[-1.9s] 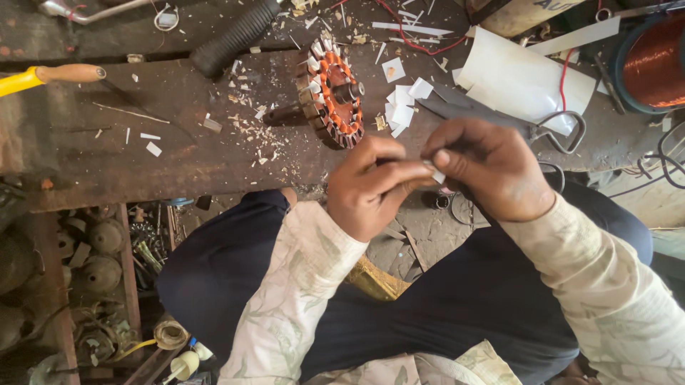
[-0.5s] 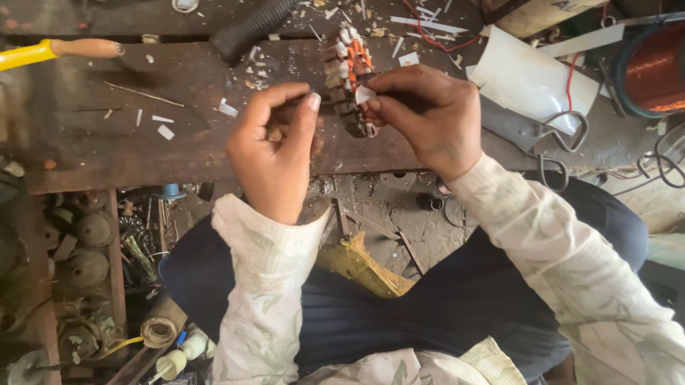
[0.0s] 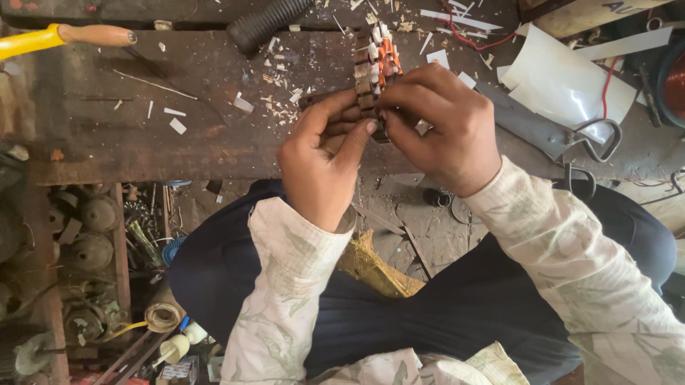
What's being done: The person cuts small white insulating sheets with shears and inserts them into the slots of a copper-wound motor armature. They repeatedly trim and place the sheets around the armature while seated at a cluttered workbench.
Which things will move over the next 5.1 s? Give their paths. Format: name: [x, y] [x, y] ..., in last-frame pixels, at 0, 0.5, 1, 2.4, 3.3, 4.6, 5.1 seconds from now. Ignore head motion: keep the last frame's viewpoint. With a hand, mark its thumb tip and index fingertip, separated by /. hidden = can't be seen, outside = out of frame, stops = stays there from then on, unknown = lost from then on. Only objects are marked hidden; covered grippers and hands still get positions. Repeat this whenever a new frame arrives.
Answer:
copper-wound motor armature: [377, 77] [374, 81] [380, 82] [376, 79] [387, 79] [395, 75] [395, 75]
left hand: [368, 126]/[354, 97] [367, 125]/[355, 100] [370, 125]/[360, 101] [361, 124]/[355, 109] [378, 108]/[360, 87] [475, 162]/[475, 137] [485, 161]/[475, 151]
right hand: [392, 112]/[387, 98] [394, 124]/[393, 73] [404, 113]/[392, 94] [382, 138]/[387, 99] [471, 128]/[473, 102] [512, 163]/[492, 135] [506, 170]/[520, 151]

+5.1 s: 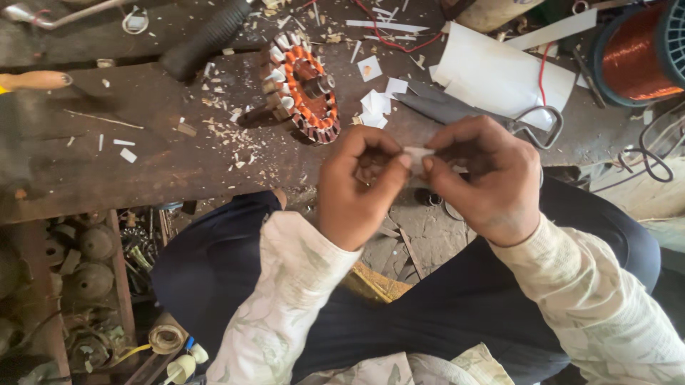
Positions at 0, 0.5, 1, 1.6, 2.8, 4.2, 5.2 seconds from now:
small white insulating paper piece: [416, 158] [408, 156] [412, 156] [413, 174] [445, 145] [421, 163] [428, 170]
left hand: [405, 157]/[395, 148] [394, 156]/[394, 150] [405, 162]/[404, 149] [405, 172]/[404, 171] [411, 164]/[404, 143] [413, 168]/[413, 157] [417, 159]/[418, 156]
right hand: [430, 163]/[439, 143] [418, 169]/[422, 151] [431, 158]/[432, 149] [424, 176]/[433, 165] [451, 146]/[457, 127] [435, 166]/[442, 161] [439, 175]/[443, 161]

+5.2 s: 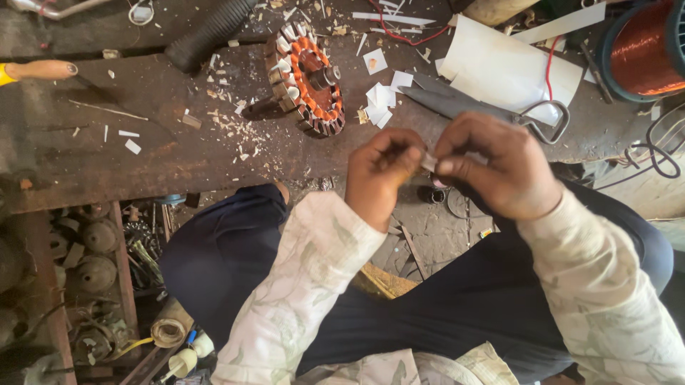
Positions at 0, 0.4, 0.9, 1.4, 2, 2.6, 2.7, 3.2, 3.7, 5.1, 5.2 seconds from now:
copper-wound motor armature: [307, 79] [307, 79] [307, 79] [307, 79] [307, 79] [307, 79] [307, 79] [305, 82] [307, 91] [315, 91] [314, 92]
large metal shears: [482, 110] [482, 114] [527, 102] [532, 110] [531, 126] [496, 119] [488, 121] stops
small white insulating paper piece: [429, 163] [423, 150] [416, 136] [415, 133] [413, 133] [417, 131] [417, 131] hidden hidden hidden hidden
left hand: [418, 152]/[419, 149] [422, 138]/[417, 132] [412, 160]/[419, 146] [414, 159]/[419, 143] [424, 163]/[418, 140] [417, 167]/[421, 139] [416, 166]/[421, 138] [416, 187]/[422, 168] [428, 189]/[431, 163] [422, 190]/[423, 176] [413, 177]/[412, 157]
right hand: [440, 168]/[444, 154] [458, 132]/[464, 98] [517, 107]/[520, 87] [490, 117]/[471, 104] [463, 133]/[470, 127] [438, 115]/[441, 89] [435, 129]/[437, 92] [338, 136]/[337, 109] [340, 136]/[335, 121] [348, 141]/[339, 128] [352, 144]/[337, 126]

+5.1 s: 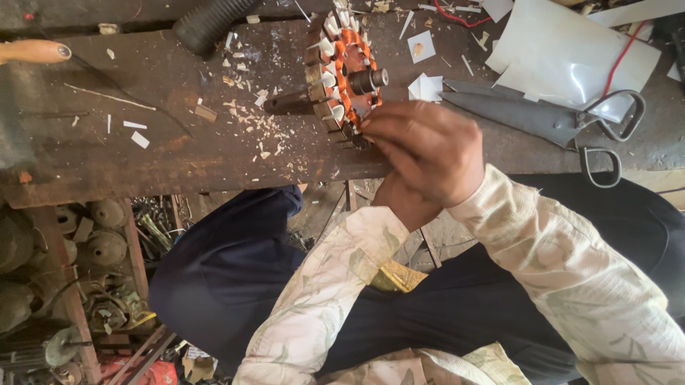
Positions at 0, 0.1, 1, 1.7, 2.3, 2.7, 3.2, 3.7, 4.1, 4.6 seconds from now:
copper-wound motor armature: [345, 79] [344, 80] [347, 95] stops
large metal shears: [541, 120] [541, 120] [518, 108] [564, 96] [624, 116] [619, 126] [613, 137] [632, 139] [618, 147] [606, 141]
left hand: [446, 186]/[448, 170] [437, 170]/[438, 149] [456, 173]/[465, 134] [463, 171]/[466, 134] [465, 167]/[466, 134] [466, 166]/[466, 135] [463, 167]/[462, 134] [469, 168]/[469, 134] [469, 169]/[466, 138] [480, 174]/[464, 136]
right hand: [378, 139]/[371, 125] [383, 142]/[370, 124] [484, 115]/[493, 83] [552, 94]/[563, 89] [546, 116]/[527, 111] [518, 134]/[525, 126] [503, 133]/[518, 124] [513, 136]/[522, 129] [506, 142]/[515, 136] [507, 129]/[512, 129]

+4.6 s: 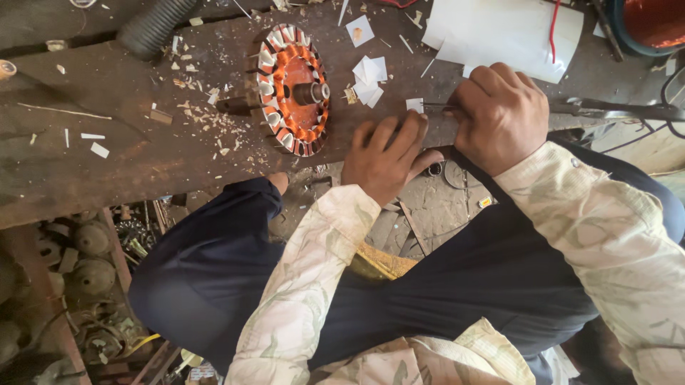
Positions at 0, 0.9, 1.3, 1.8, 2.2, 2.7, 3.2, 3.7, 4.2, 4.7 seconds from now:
large metal shears: [551, 107] [558, 117] [552, 125] [550, 128] [576, 120] [577, 116] [559, 121] [538, 132] [535, 127] [543, 125]
left hand: [440, 154]/[420, 119] [423, 122]/[412, 111] [420, 121]/[426, 102] [411, 119]/[418, 103] [399, 121]/[421, 92] [435, 125]/[404, 98] [426, 155]/[416, 110] [416, 157]/[414, 114] [402, 159]/[413, 115] [416, 139]/[414, 109]
right hand: [459, 107]/[463, 106] [465, 117]/[467, 107] [465, 127]/[463, 123] [464, 136]/[462, 133] [470, 119]/[476, 115] [470, 114]/[473, 108] [451, 112]/[460, 104] [443, 113]/[455, 108] [439, 106]/[447, 99] [447, 108]/[450, 101]

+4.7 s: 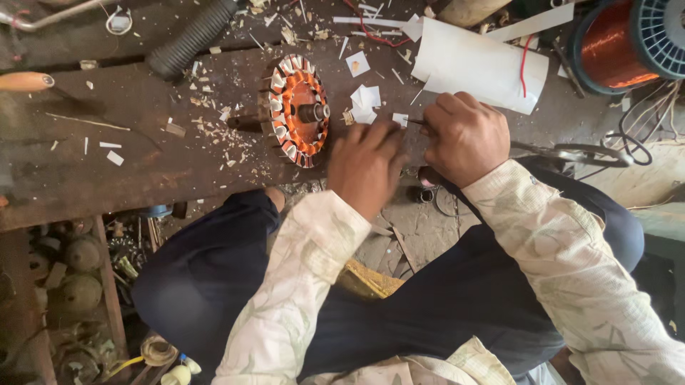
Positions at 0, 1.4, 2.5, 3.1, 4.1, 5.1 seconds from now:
copper-wound motor armature: [296, 111] [296, 111] [296, 111] [296, 113] [287, 95] [289, 96]
large metal shears: [511, 145] [483, 102] [461, 102] stops
small white insulating paper piece: [400, 120] hidden [383, 180] [313, 156] [303, 128] [294, 124]
left hand: [402, 158]/[400, 131] [389, 170]/[395, 157] [372, 182]/[372, 173] [310, 177]/[284, 156] [305, 147]/[293, 134] [304, 151]/[289, 130]
right hand: [429, 131]/[431, 125] [414, 102]/[425, 79] [391, 194]/[389, 177] [331, 161]/[322, 148] [320, 139]/[312, 108] [319, 134]/[294, 128]

